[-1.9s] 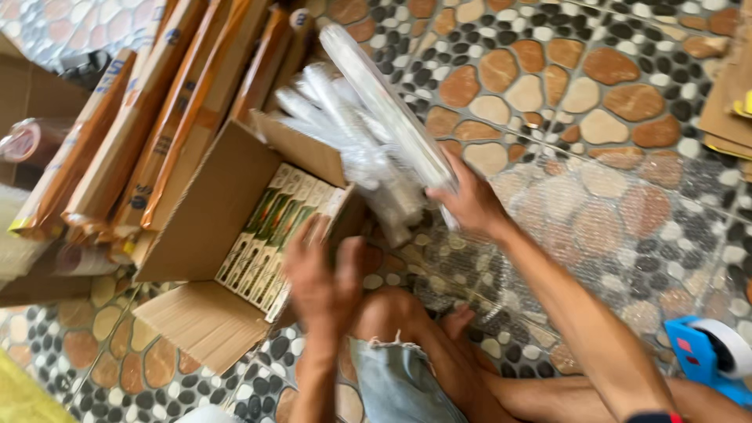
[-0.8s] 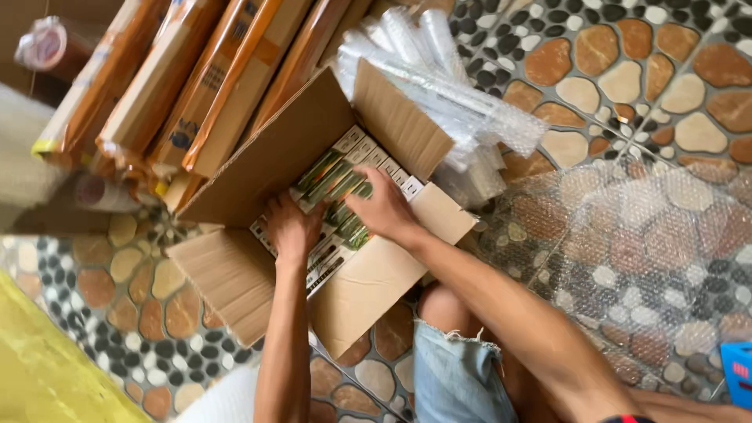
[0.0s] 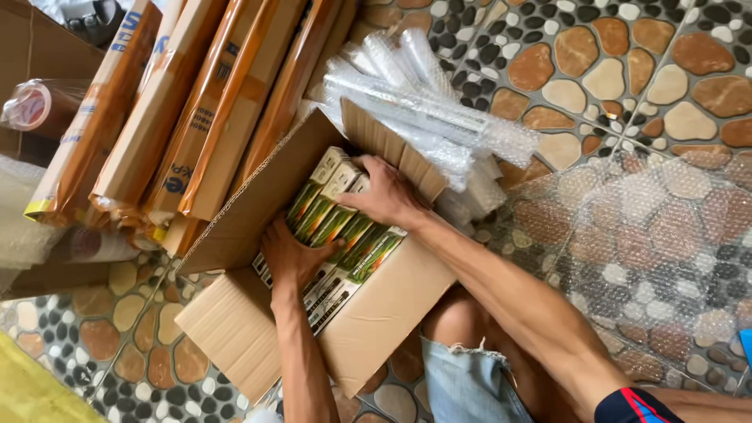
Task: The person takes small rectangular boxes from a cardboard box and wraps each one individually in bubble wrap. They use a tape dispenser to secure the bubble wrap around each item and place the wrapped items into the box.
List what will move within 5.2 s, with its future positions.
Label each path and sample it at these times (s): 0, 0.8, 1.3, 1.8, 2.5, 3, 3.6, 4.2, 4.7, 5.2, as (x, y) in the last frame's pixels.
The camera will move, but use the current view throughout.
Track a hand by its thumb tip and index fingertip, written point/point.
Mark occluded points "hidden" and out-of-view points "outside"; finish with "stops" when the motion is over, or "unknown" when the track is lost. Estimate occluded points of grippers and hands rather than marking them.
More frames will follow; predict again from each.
bunch of slim green-and-white boxes: (320, 217) (505, 282) (583, 136) (509, 121) (509, 121) (509, 121) (509, 121) (509, 121) (509, 121) hidden
bunch of slim green-and-white boxes: hidden hidden hidden (329, 217) (329, 232) (327, 232) (341, 234) (384, 271) (542, 120) (512, 114)
left hand: (344, 245)/(283, 214) (449, 275)/(449, 236) (546, 158)/(602, 139) (551, 173)/(559, 148) (343, 261)/(293, 234) (353, 273)/(302, 238) (346, 281)/(310, 233) (384, 277)/(372, 248) (543, 109)/(563, 97) (538, 154)/(571, 106)
right hand: (335, 201)/(351, 164) (565, 339)/(554, 293) (624, 169)/(626, 167) (553, 175)/(553, 174) (331, 203)/(365, 173) (326, 219)/(362, 174) (347, 197)/(358, 180) (465, 300)/(466, 256) (601, 154)/(612, 152) (554, 165)/(553, 183)

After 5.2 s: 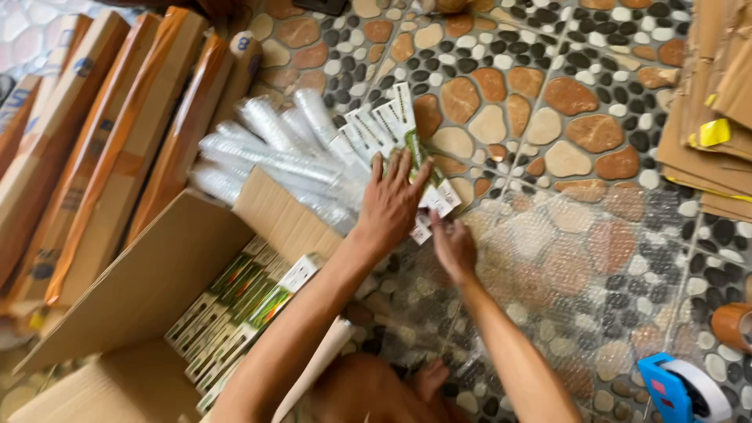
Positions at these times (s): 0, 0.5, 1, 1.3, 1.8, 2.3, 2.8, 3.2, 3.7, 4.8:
small bunch of slim green-and-white boxes: (268, 311) (268, 307) (419, 133) (411, 147) (411, 147) (411, 147) (411, 147) (411, 147) hidden hidden
bunch of slim green-and-white boxes: hidden hidden (271, 313) (265, 311) (258, 308) (254, 313) (182, 326) (302, 273) (377, 150) (351, 188)
left hand: (403, 204)/(423, 158) (252, 349)/(233, 306) (266, 347)/(251, 306) (252, 336)/(255, 301) (268, 341)/(241, 286) (255, 346)/(240, 285) (204, 360)/(157, 289) (354, 300)/(290, 230) (412, 161)/(365, 160) (261, 316)/(216, 272)
right hand: (430, 210)/(441, 224) (298, 298)/(271, 276) (417, 199)/(441, 184) (374, 201)/(389, 189) (266, 339)/(276, 328) (266, 341)/(273, 328) (250, 357)/(250, 319) (318, 356)/(344, 264) (410, 199)/(409, 163) (393, 177)/(399, 167)

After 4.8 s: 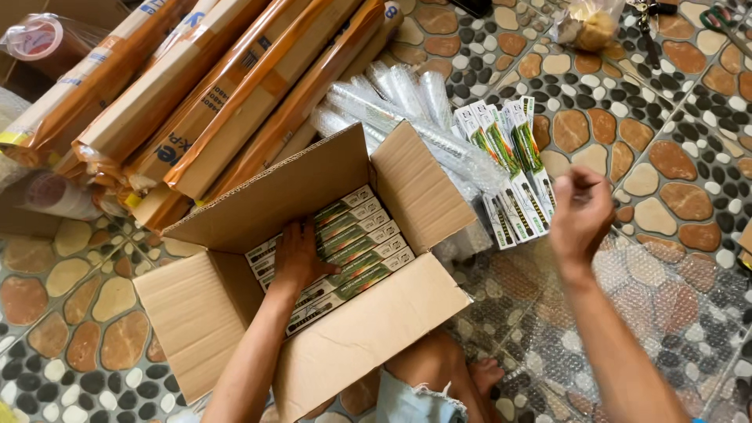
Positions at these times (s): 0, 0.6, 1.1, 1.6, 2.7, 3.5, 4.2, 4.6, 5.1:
bunch of slim green-and-white boxes: (323, 233) (322, 230) (316, 234) (319, 258) (532, 164) (533, 162) (533, 162) (533, 162) hidden
bunch of slim green-and-white boxes: hidden hidden hidden hidden (356, 268) (350, 258) (345, 259) (298, 274) (539, 125)
left hand: (342, 272)/(312, 218) (345, 251)/(311, 221) (336, 248)/(310, 224) (366, 268)/(357, 236) (355, 299)/(341, 230) (349, 282)/(347, 226) (347, 282)/(347, 217) (342, 281)/(365, 236) (352, 300)/(353, 265)
right hand: (554, 181)/(560, 174) (339, 198)/(367, 193) (347, 206)/(366, 195) (428, 267)/(415, 234) (549, 198)/(571, 191) (372, 259)/(385, 266) (377, 264)/(379, 250) (407, 253)/(379, 243) (517, 194)/(581, 152)

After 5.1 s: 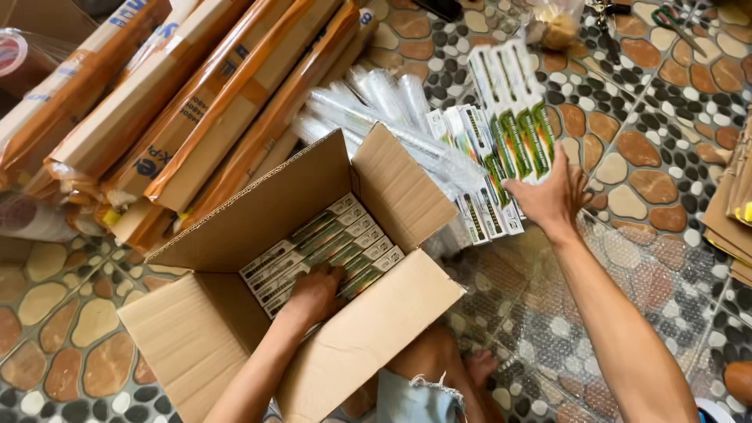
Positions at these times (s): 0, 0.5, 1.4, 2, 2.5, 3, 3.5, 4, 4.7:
bunch of slim green-and-white boxes: (517, 115) (498, 142) (498, 142) (498, 142) (498, 142) (498, 142) (498, 142) (498, 142) hidden
bunch of slim green-and-white boxes: (308, 235) (308, 235) (309, 240) (294, 242) (309, 237) (309, 232) (305, 235) (344, 231) (506, 147)
bunch of slim green-and-white boxes: hidden hidden hidden hidden hidden hidden hidden (335, 286) (335, 262)
left hand: (344, 300)/(343, 264) (345, 297)/(344, 255) (333, 289)/(333, 261) (316, 242)/(298, 227) (308, 251)/(301, 243) (318, 257)/(301, 232) (329, 251)/(299, 215) (345, 258)/(298, 200) (337, 301)/(338, 234)
right hand: (501, 184)/(558, 139) (508, 169)/(523, 159) (329, 213)/(359, 201) (314, 210)/(328, 212) (324, 197)/(347, 186) (321, 194)/(348, 194) (320, 211)/(339, 185) (375, 235)/(391, 203) (536, 198)/(548, 210)

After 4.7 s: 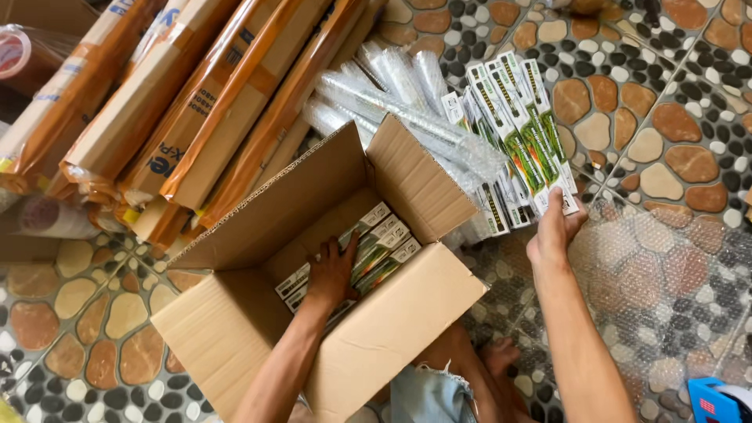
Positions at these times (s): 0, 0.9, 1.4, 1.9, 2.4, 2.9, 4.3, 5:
bunch of slim green-and-white boxes: (350, 258) (317, 253) (474, 254) (473, 165) (479, 158) stops
single slim green-and-white box: hidden (352, 283) (353, 278) (354, 273) (354, 268) (335, 260) (567, 329) (572, 330)
clear bubble wrap sheet: (611, 288) (611, 288) (611, 288) (611, 288) (611, 288) (611, 288) (611, 288) (627, 288)
left hand: (354, 298)/(353, 230) (327, 288)/(315, 231) (460, 267)/(546, 239) (459, 168)/(492, 124) (344, 303)/(334, 276) (312, 291)/(315, 263) (537, 329)/(552, 315) (551, 322)/(554, 319)
right hand: (559, 187)/(571, 199) (603, 295)/(616, 279) (659, 330)/(656, 245) (484, 234)/(538, 200) (479, 257)/(509, 222) (486, 239)/(551, 188) (546, 375)/(550, 358) (596, 359)/(608, 338)

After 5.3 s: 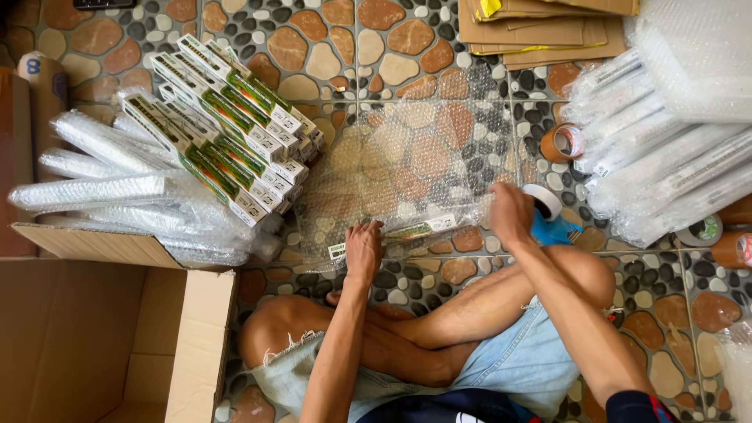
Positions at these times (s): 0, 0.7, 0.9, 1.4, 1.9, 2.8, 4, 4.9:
single slim green-and-white box: (394, 236) (385, 238) (384, 238) (395, 254) (389, 229) (372, 206) (376, 247) (435, 236)
clear bubble wrap sheet: (399, 176) (389, 175) (390, 172) (417, 195) (418, 189) (415, 177) (407, 230) (452, 225)
left hand: (377, 239)/(381, 225) (292, 238)/(293, 242) (394, 249)/(375, 230) (409, 252)/(385, 249) (396, 238)/(385, 231) (384, 222)/(371, 204) (374, 254)/(375, 227) (452, 277)/(440, 256)
right hand: (490, 203)/(481, 194) (430, 232)/(427, 224) (433, 236)/(430, 219) (443, 252)/(447, 232) (389, 245)/(399, 203) (391, 216)/(389, 192) (451, 251)/(439, 205) (567, 242)/(578, 214)

